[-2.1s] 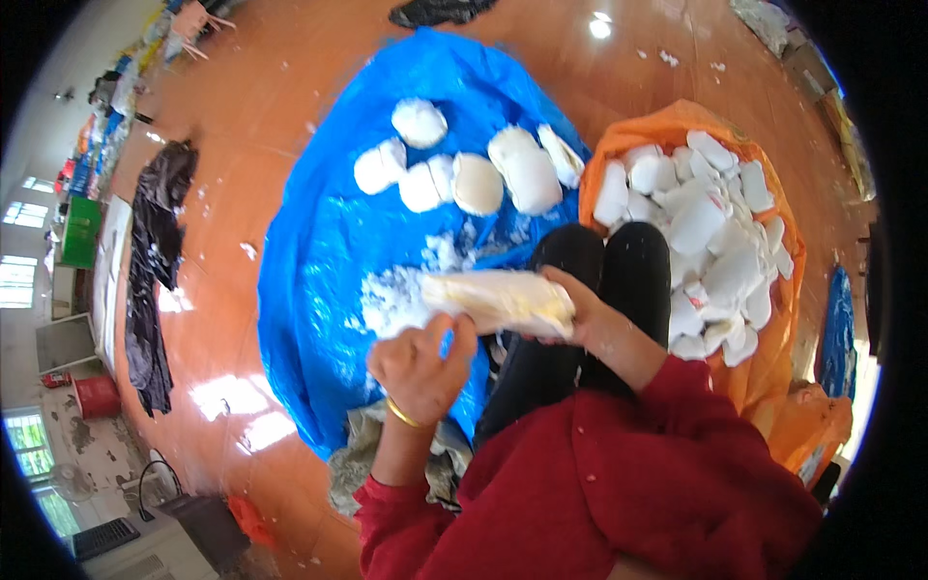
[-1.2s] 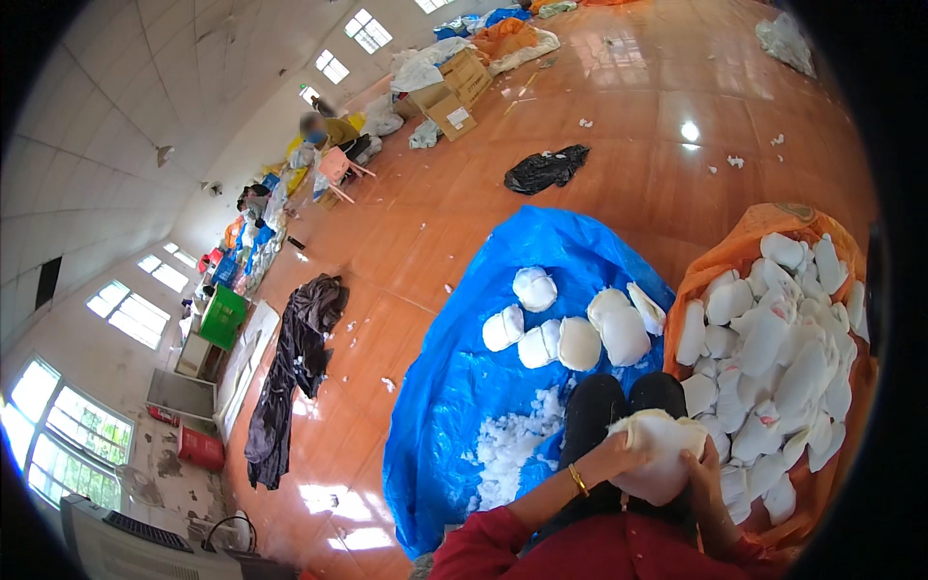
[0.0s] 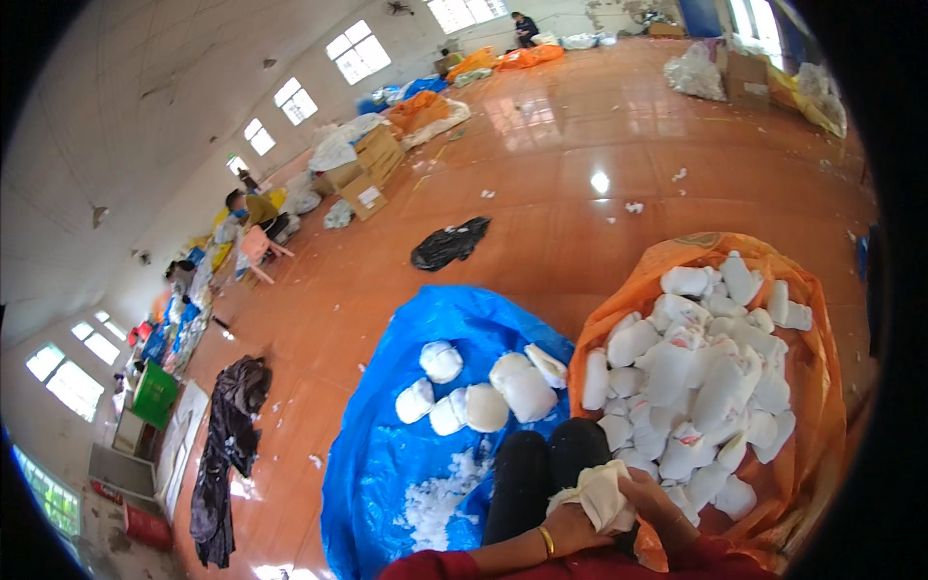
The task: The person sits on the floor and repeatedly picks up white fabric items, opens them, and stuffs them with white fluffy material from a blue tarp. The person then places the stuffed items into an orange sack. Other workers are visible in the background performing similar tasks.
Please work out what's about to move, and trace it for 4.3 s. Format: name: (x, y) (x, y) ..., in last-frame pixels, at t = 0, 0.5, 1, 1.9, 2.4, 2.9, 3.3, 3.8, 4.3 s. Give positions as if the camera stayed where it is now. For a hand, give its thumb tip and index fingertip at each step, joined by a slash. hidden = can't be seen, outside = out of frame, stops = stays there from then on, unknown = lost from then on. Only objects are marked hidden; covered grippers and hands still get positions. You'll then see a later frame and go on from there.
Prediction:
white plush toy skin with a pink face: (600, 497) (604, 498) (592, 497) (568, 498) (560, 503) (577, 467) (565, 464) (574, 470) (579, 495)
left hand: (607, 543)/(612, 505) (616, 528)/(625, 498) (619, 519)/(623, 490) (583, 516)/(593, 502) (578, 527)/(589, 514) (573, 491)/(582, 474) (573, 496)/(575, 471) (592, 519)/(585, 476) (576, 522)/(580, 501)
right hand: (614, 482)/(604, 475) (617, 474)/(611, 472) (605, 471)/(606, 476) (577, 488)/(593, 485) (570, 488)/(587, 486) (598, 458)/(612, 460) (577, 468)/(598, 464) (589, 475)/(592, 483) (581, 505)/(567, 517)

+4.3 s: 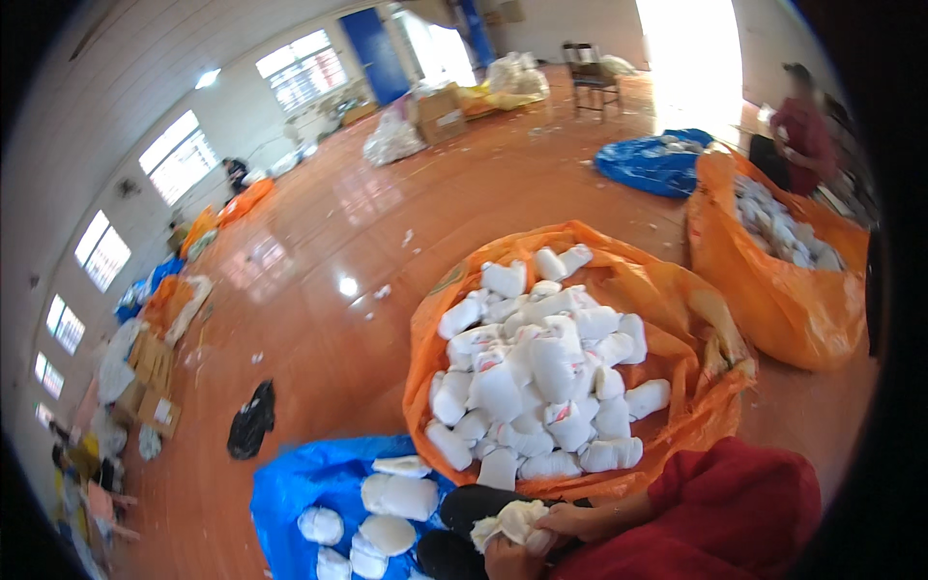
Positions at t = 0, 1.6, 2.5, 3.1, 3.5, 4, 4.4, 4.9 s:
white plush toy skin with a pink face: (519, 525) (550, 557) (564, 541) (566, 543) (563, 544) (562, 547) (559, 553) (557, 545)
left hand: (542, 539)/(525, 527) (541, 559)/(530, 556) (541, 544)/(534, 539) (540, 536)/(533, 534) (563, 540)/(547, 529) (564, 567)/(530, 545) (554, 561)/(533, 555) (539, 569)/(538, 547)
right hand: (529, 528)/(531, 543) (544, 561)/(545, 552) (544, 540)/(547, 528) (546, 539)/(550, 525) (554, 532)/(551, 520) (552, 545)/(553, 536) (575, 565)/(551, 535) (564, 540)/(550, 519)

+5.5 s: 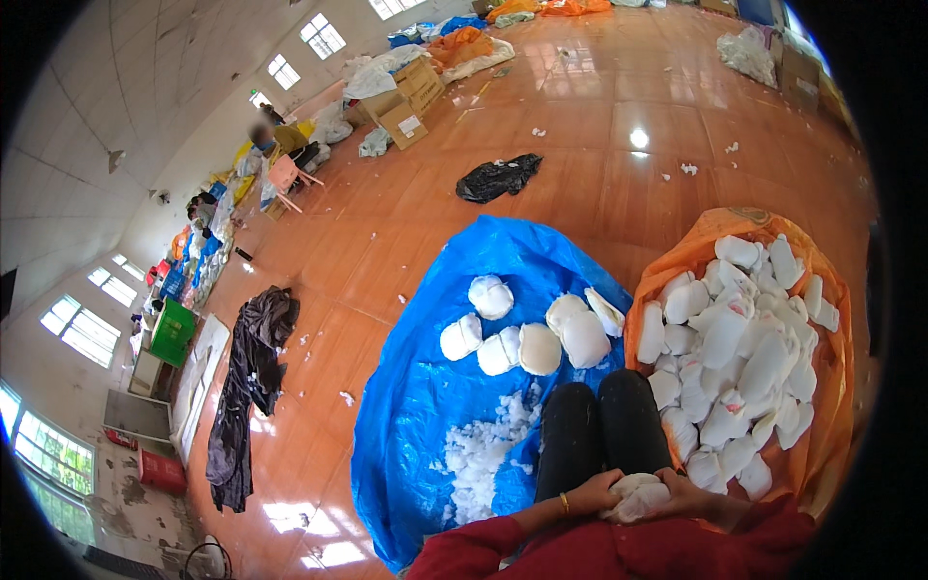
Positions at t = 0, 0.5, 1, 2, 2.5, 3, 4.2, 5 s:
white plush toy skin with a pink face: (638, 497) (625, 486) (632, 494) (639, 484) (638, 467) (636, 473) (648, 474) (637, 483)
left hand: (620, 500)/(627, 487) (606, 484)/(605, 477) (614, 488)/(615, 481) (623, 491)/(628, 477) (621, 465)/(620, 456) (626, 481)/(618, 473) (632, 474)/(630, 458) (631, 482)/(632, 472)
right hand: (643, 519)/(653, 481) (623, 503)/(642, 471) (639, 498)/(644, 482) (646, 499)/(663, 464) (637, 481)/(656, 449) (636, 488)/(650, 455) (647, 490)/(659, 454) (628, 497)/(642, 466)

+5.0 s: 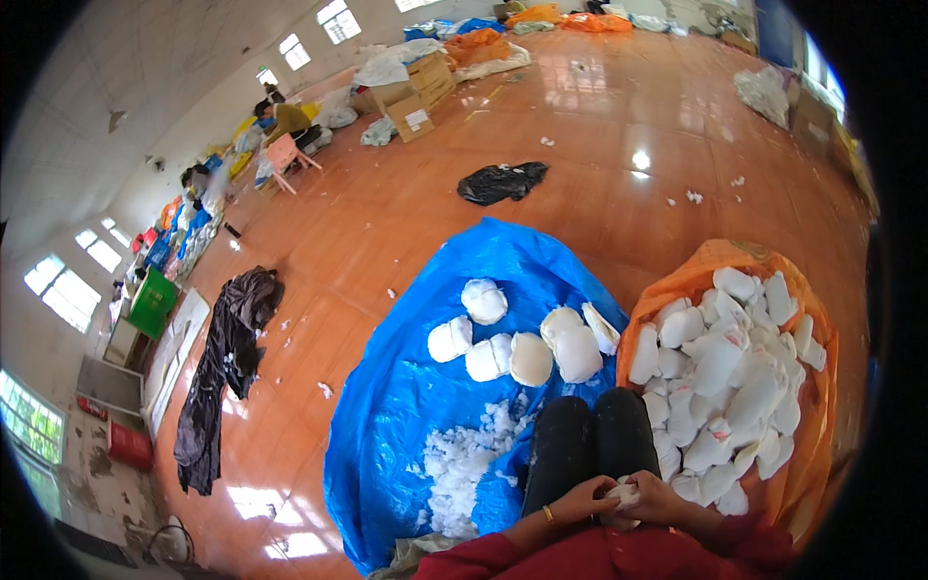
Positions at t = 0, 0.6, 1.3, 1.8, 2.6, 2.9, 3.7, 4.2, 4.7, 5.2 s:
white plush toy skin with a pink face: (624, 502) (617, 501) (603, 500) (605, 496) (598, 476) (609, 493) (613, 486) (617, 490) (607, 490) (592, 500)
left hand: (617, 501)/(618, 490) (606, 515)/(604, 495) (600, 513)/(597, 490) (599, 514)/(597, 486) (592, 492)/(583, 475) (591, 505)/(589, 488) (608, 499)/(599, 479) (615, 502)/(609, 483) (603, 498)/(598, 479) (580, 511)/(589, 501)
right hand: (615, 515)/(628, 485) (613, 523)/(624, 496) (600, 520)/(605, 497) (605, 516)/(605, 493) (594, 490)/(611, 477) (615, 508)/(618, 492) (608, 510)/(622, 485) (611, 513)/(623, 492) (603, 509)/(614, 488) (592, 519)/(596, 505)

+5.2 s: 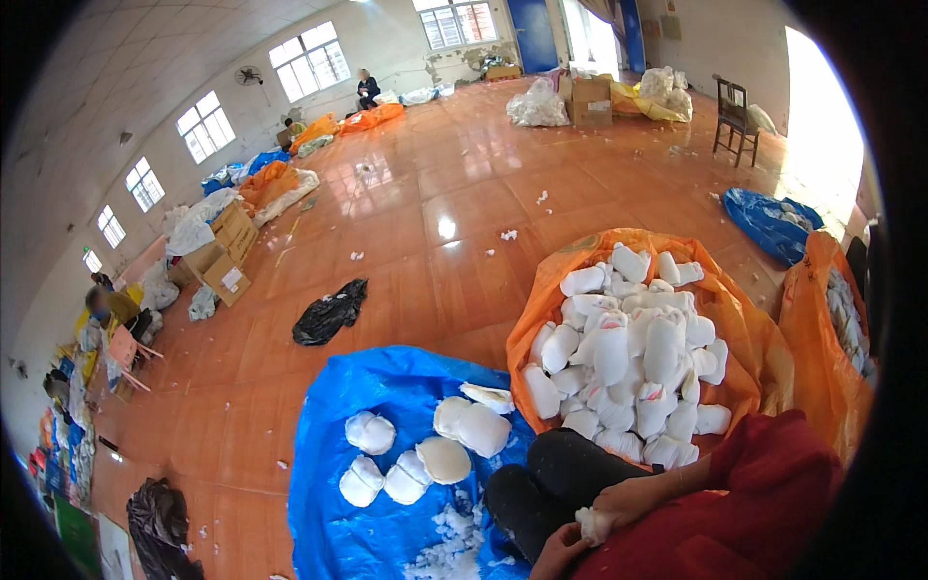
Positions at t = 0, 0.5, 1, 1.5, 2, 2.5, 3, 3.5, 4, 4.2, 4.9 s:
white plush toy skin with a pink face: (594, 523) (588, 522) (603, 520) (592, 521) (582, 485) (588, 484) (599, 491) (604, 491) stops
left hand: (593, 538)/(593, 526) (591, 529)/(576, 528) (598, 533)/(583, 526) (581, 532)/(572, 527) (574, 496)/(562, 494) (584, 511)/(576, 502) (601, 518)/(581, 505) (609, 521)/(600, 491) (601, 516)/(602, 494) (608, 518)/(602, 494) (607, 512)/(609, 486)
right hand: (609, 535)/(602, 523) (603, 529)/(598, 509) (617, 530)/(605, 517) (609, 528)/(601, 506) (601, 492)/(601, 475) (613, 492)/(608, 484) (612, 485)/(611, 473) (583, 481)/(590, 465) (592, 458)/(593, 462) stops

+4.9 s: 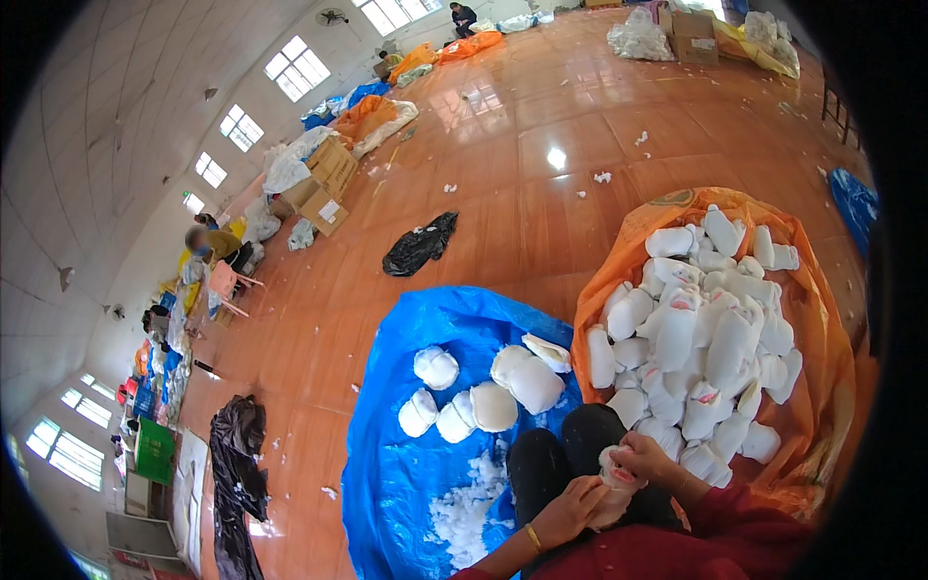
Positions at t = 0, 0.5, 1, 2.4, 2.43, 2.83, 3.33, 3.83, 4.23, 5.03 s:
white plush toy skin with a pink face: (613, 489) (611, 483) (617, 477) (622, 488) (622, 486) (627, 485) (620, 493) (593, 491) (594, 488) (583, 469)
left hand: (598, 513)/(608, 488) (597, 512)/(608, 496) (619, 504)/(631, 486) (603, 506)/(614, 493) (604, 506)/(614, 495) (601, 500)/(620, 479) (611, 511)/(625, 498) (572, 503)/(577, 482) (574, 503)/(571, 478) (563, 507)/(577, 495)
right hand: (611, 457)/(619, 451) (604, 458)/(616, 450) (609, 461)/(620, 450) (624, 456)/(627, 459) (626, 456)/(628, 460) (635, 453)/(634, 458) (613, 472)/(617, 452) (568, 453)/(575, 453) (574, 430)/(582, 453) (585, 463)/(581, 430)

